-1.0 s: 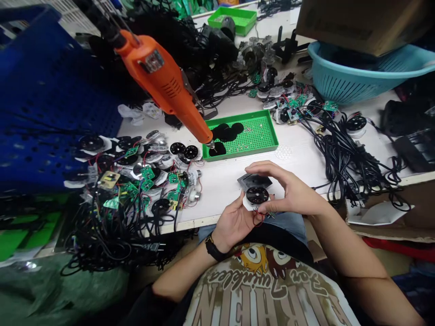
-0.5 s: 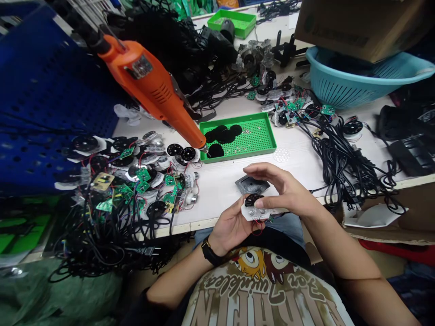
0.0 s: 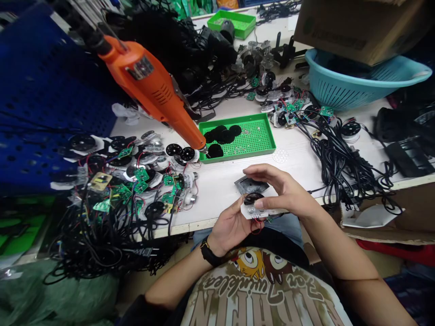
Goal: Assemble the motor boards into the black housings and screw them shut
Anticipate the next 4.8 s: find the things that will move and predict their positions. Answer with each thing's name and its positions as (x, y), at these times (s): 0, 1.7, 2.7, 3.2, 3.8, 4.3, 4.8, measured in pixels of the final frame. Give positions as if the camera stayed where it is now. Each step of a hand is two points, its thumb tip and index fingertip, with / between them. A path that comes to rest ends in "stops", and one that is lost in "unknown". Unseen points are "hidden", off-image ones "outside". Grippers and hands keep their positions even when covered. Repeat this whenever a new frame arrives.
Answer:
white motor assembly with green board and cord: hidden hidden (283, 110) (283, 110) (280, 109) (272, 122) (274, 109)
right hand: (252, 207)/(245, 173) (326, 151)/(335, 135) (353, 146)/(350, 142) (330, 148)/(338, 147) unknown

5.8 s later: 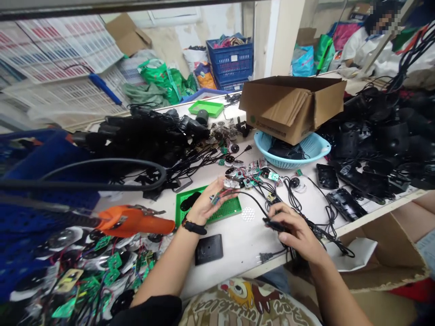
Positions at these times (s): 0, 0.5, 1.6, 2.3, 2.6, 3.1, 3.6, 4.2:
white motor assembly with green board and cord: (228, 187) (242, 198) (234, 205) (214, 245) (216, 249) (220, 239) (220, 239) (217, 241)
black perforated disc: hidden (243, 193) (231, 200) (202, 248) (196, 259) (205, 245) (211, 242) (207, 246)
dark grey square holder: (209, 249) (209, 249) (209, 249) (209, 249) (209, 249) (209, 249) (196, 254) (190, 262)
left hand: (228, 175)/(232, 183) (241, 211)/(240, 186) (219, 214)/(236, 195) (205, 275)/(211, 245) (190, 289)/(206, 254) (208, 266)/(204, 242) (213, 257)/(209, 239) (207, 260)/(204, 245)
right hand: (274, 231)/(269, 225) (252, 205)/(265, 194) (247, 210)/(257, 200) (248, 267)/(246, 245) (236, 255)/(241, 239) (246, 244)/(251, 234) (251, 256)/(247, 249) (208, 252)/(210, 240)

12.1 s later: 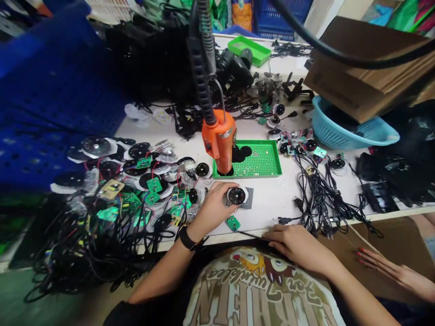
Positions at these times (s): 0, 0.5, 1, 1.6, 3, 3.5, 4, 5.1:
white motor assembly with green board and cord: (236, 197) (243, 200) (243, 199) (243, 200) (245, 200) (244, 200) (242, 198) (246, 201)
orange electric screwdriver: (220, 140) (220, 140) (225, 140) (297, 180) (287, 206) (298, 206) (350, 181) (323, 191)
black perforated disc: (237, 196) (244, 198) (242, 199) (241, 199) (241, 200) (242, 200) (236, 163) (237, 165)
left hand: (235, 201)/(239, 187) (240, 205)/(244, 190) (236, 212)/(240, 186) (251, 207)/(246, 189) (251, 204)/(248, 191) (251, 204)/(247, 190) (241, 170)/(244, 162) (246, 200)/(245, 191)
right hand: (273, 241)/(263, 239) (254, 203)/(249, 188) (210, 156)/(229, 109) (313, 199)/(283, 158) (250, 198)/(255, 184) (263, 198)/(273, 168) (313, 165)/(327, 152) (289, 194)/(292, 172)

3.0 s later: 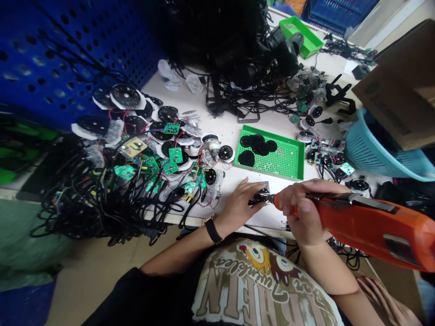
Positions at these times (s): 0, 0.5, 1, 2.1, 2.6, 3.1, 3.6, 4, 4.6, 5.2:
orange electric screwdriver: (364, 225) (382, 229) outside (397, 217) (390, 211) (365, 203) (354, 198) (346, 191) (337, 190) (335, 189)
black perforated disc: (260, 195) (261, 195) (261, 155) stops
left hand: (267, 202)/(268, 188) (267, 201)/(269, 187) (264, 164)/(270, 157) (268, 196)/(265, 186) (273, 207)/(270, 185) (259, 203)/(259, 181) (257, 193)/(265, 186) (256, 192)/(265, 186) (260, 199)/(266, 185) (254, 204)/(261, 183)
right hand: (295, 200)/(310, 187) (315, 205)/(344, 176) (396, 185)/(421, 175) (342, 208)/(349, 184) (342, 204)/(348, 179) (322, 199)/(325, 176) (314, 194)/(317, 171) (309, 188)/(309, 166) (300, 188)/(303, 166) (299, 187)/(301, 165)

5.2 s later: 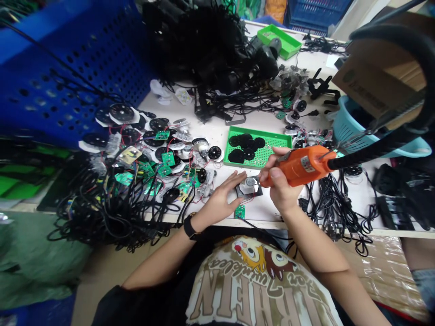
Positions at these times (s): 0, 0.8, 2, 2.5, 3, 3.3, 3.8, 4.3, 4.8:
white motor assembly with green board and cord: (249, 186) (247, 182) (245, 184) (247, 185) (248, 185) (249, 184) (229, 170) (232, 180) (231, 180)
orange electric screwdriver: (299, 167) (332, 172) (325, 178) (330, 176) (310, 163) (310, 163) (329, 157) (312, 159) (309, 161)
left hand: (245, 198)/(249, 177) (246, 182)/(247, 175) (242, 184)/(244, 176) (246, 185)/(247, 178) (247, 185)/(248, 180) (246, 185)/(251, 178) (232, 175)/(228, 167) (233, 185)/(234, 175) (234, 183)/(231, 178)
right hand: (270, 170)/(273, 151) (297, 173)/(302, 158) (300, 179)/(299, 165) (296, 179)/(298, 160) (280, 167)/(283, 151) (278, 166)/(281, 150) (296, 156)/(304, 146) (282, 159)/(288, 147) (279, 163)/(288, 149)

